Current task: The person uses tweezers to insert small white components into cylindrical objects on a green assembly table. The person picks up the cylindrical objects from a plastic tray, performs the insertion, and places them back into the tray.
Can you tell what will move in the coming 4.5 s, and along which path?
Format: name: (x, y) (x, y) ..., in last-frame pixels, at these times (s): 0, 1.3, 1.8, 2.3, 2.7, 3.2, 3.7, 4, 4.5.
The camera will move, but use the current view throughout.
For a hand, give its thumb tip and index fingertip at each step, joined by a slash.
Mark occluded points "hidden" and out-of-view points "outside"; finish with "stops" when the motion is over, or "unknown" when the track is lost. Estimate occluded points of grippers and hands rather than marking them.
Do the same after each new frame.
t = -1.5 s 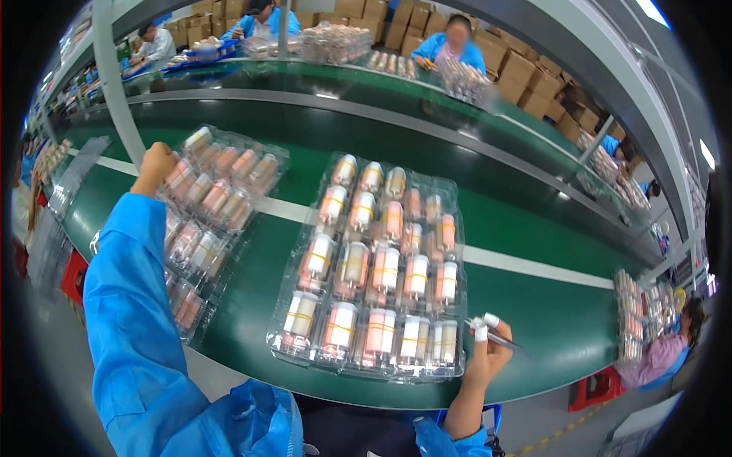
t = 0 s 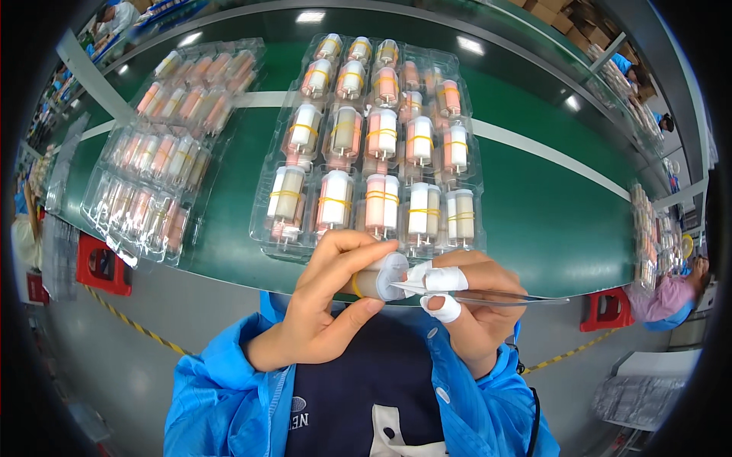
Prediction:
metal tweezers with white tips: (480, 296) (470, 281) (478, 274) (473, 285) (472, 283) (468, 297) (481, 264) (477, 274) (460, 289)
rubber-banded cylinder bundle with white cap: (377, 278) (372, 271) (372, 287) (368, 288) (367, 288) (364, 287) (368, 296) (358, 278) (364, 276)
left hand: (382, 304)/(387, 246) (375, 293)/(383, 243) (373, 309)/(390, 258) (372, 312)/(390, 259) (369, 311)/(386, 258) (367, 311)/(380, 258) (369, 313)/(376, 268) (373, 310)/(365, 245) (371, 296)/(373, 248)
right hand: (420, 301)/(431, 276) (412, 279)/(413, 265) (428, 282)/(433, 264) (414, 292)/(422, 266) (415, 287)/(421, 266) (404, 290)/(404, 275) (427, 284)/(428, 264) (432, 286)/(445, 257) (402, 290)/(410, 265)

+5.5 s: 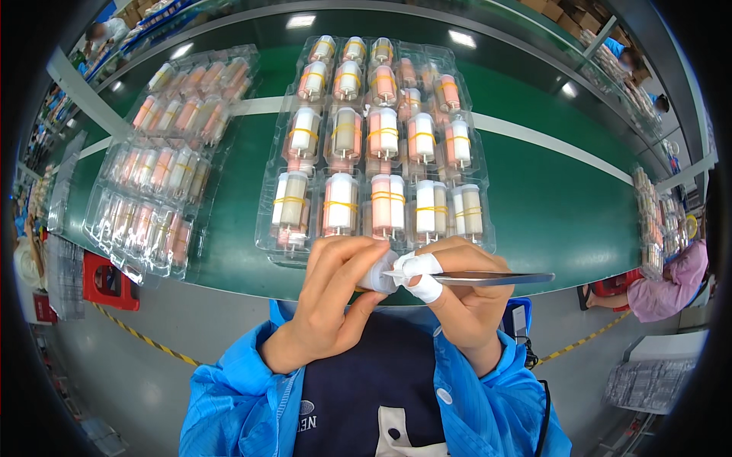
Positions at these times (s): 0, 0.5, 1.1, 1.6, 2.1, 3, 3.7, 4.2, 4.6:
metal tweezers with white tips: (471, 279) (477, 263) (477, 283) (475, 277) (474, 280) (491, 248) (470, 288) (469, 274) (463, 272)
rubber-banded cylinder bundle with white cap: (379, 272) (379, 279) (373, 280) (373, 278) (371, 280) (363, 282) (372, 281) stops
left hand: (377, 292)/(386, 246) (381, 300)/(385, 252) (381, 307)/(384, 248) (379, 304)/(380, 245) (382, 305)/(379, 250) (371, 308)/(373, 250) (375, 296)/(371, 261) (372, 292)/(374, 257) (369, 289)/(373, 253)
right hand: (413, 279)/(414, 265) (422, 276)/(423, 258) (421, 285)/(424, 261) (419, 278)/(422, 258) (414, 278)/(416, 261) (451, 251)/(456, 223) (413, 290)/(420, 264) (415, 285)/(423, 258) (412, 282)/(419, 260)

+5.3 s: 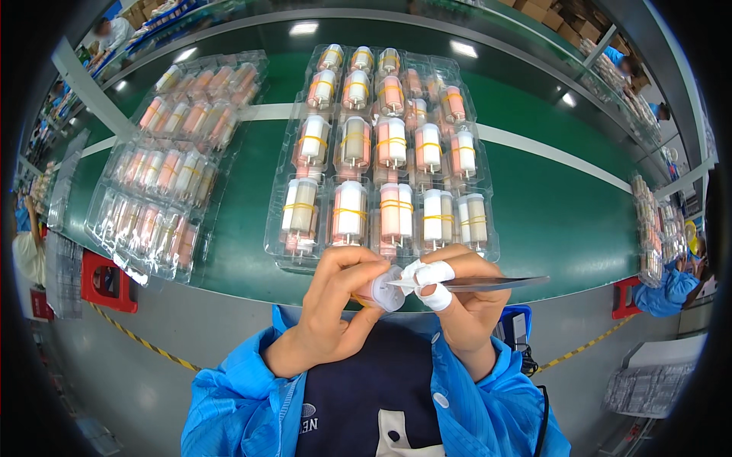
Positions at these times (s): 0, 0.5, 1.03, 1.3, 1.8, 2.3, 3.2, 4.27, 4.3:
metal tweezers with white tips: (469, 283) (468, 305) (488, 341) (483, 341) (483, 297) (482, 293) (513, 335) (511, 285) (510, 284)
rubber-banded cylinder bundle with white cap: (381, 288) (381, 306) (373, 339) (373, 338) (375, 304) (372, 293) (380, 319) (367, 280) (364, 278)
left hand: (381, 299)/(384, 262) (372, 315)/(386, 286) (386, 360)/(382, 314) (386, 356)/(380, 313) (382, 321)/(377, 275) (378, 313)/(377, 263) (384, 333)/(388, 289) (359, 319)/(382, 234) (356, 316)/(382, 232)
right hand: (418, 291)/(424, 273) (408, 309)/(408, 298) (429, 344)/(436, 326) (427, 345)/(433, 327) (431, 300)/(436, 281) (426, 289)/(431, 270) (445, 328)/(452, 308) (454, 298)/(463, 271) (452, 299)/(462, 271)

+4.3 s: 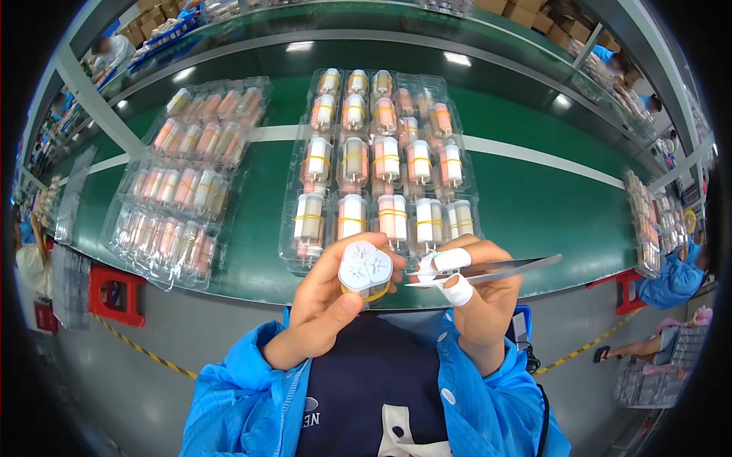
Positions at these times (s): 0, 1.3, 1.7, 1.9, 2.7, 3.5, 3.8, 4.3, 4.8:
metal tweezers with white tips: (486, 271) (469, 285) (470, 281) (471, 280) (473, 283) (473, 285) (474, 286) (475, 287) (480, 289)
rubber-banded cylinder bundle with white cap: (365, 271) (369, 278) (375, 285) (377, 285) (380, 286) (380, 289) (381, 290) stops
left hand: (360, 300)/(378, 235) (370, 305)/(376, 243) (381, 302)/(374, 255) (382, 298)/(375, 258) (391, 302)/(380, 260) (392, 301)/(379, 265) (392, 303)/(381, 264) (394, 302)/(382, 264) (398, 303)/(389, 262)
right hand: (438, 286)/(444, 262) (414, 306)/(422, 279) (417, 299)/(423, 276) (418, 297)/(425, 274) (421, 302)/(428, 278) (421, 303)/(429, 279) (423, 304)/(430, 279) (424, 306)/(430, 281) (429, 308)/(435, 285)

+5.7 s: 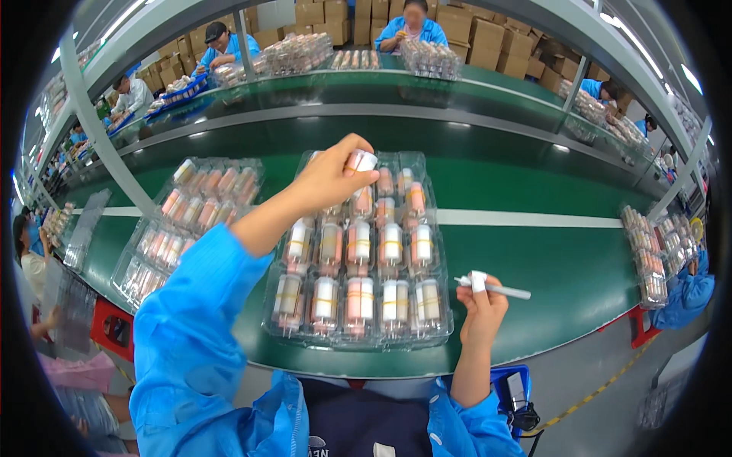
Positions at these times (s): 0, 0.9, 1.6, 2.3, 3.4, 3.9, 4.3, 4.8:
metal tweezers with white tips: (494, 288) (514, 290) (513, 287) (519, 287) (501, 294) (411, 363) (402, 358) (402, 357)
rubber-banded cylinder bundle with white cap: (359, 163) (389, 165) stops
rubber-banded cylinder bundle with white cap: (175, 203) hidden hidden (183, 197) (310, 332) (344, 357) stops
left hand: (372, 179)/(365, 154) (361, 187)/(374, 168) (189, 197)/(191, 185) (189, 191)/(185, 190) (319, 346)/(323, 305) (348, 373)/(352, 333) stops
right hand: (478, 280)/(478, 274) (525, 292)/(517, 283) (522, 298)/(520, 283) (525, 290)/(518, 273) (490, 290)/(488, 282) (375, 372)/(380, 348) (365, 364)/(366, 346) (367, 362)/(368, 345)

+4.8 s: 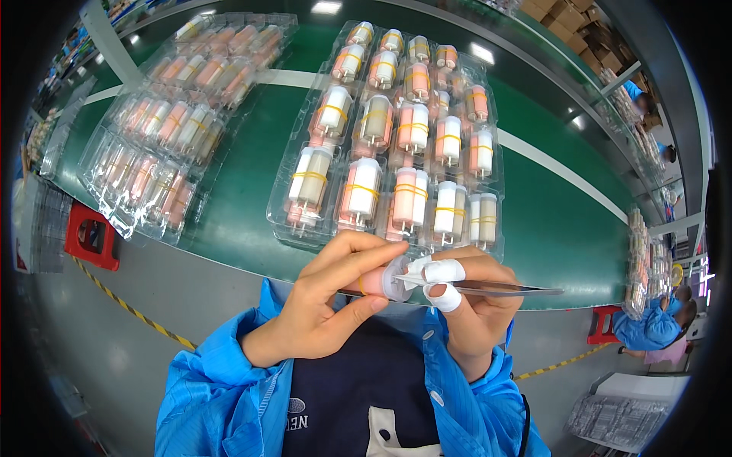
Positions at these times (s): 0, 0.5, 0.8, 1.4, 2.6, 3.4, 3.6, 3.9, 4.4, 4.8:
metal tweezers with white tips: (480, 288) (481, 288) (478, 283) (484, 278) (479, 274) (470, 267) (491, 257) (479, 277) (469, 290) (464, 290)
rubber-banded cylinder bundle with white cap: (383, 280) (382, 281) (380, 279) (384, 281) (375, 277) (376, 280) (368, 278) (365, 272) (372, 277) (372, 276)
left hand: (389, 307)/(399, 247) (385, 304)/(403, 249) (383, 300)/(399, 248) (379, 296)/(399, 247) (379, 300)/(388, 243) (375, 298)/(388, 251) (372, 301)/(380, 246) (373, 303)/(371, 237) (367, 293)/(384, 246) (374, 289)/(378, 245)
right hand: (426, 290)/(434, 265) (427, 290)/(435, 269) (426, 287)/(434, 266) (421, 283)/(422, 270) (424, 273)/(428, 256) (413, 270)/(411, 252) (440, 266)/(445, 242) (425, 282)/(437, 255) (411, 286)/(419, 261) (404, 283)/(412, 261)

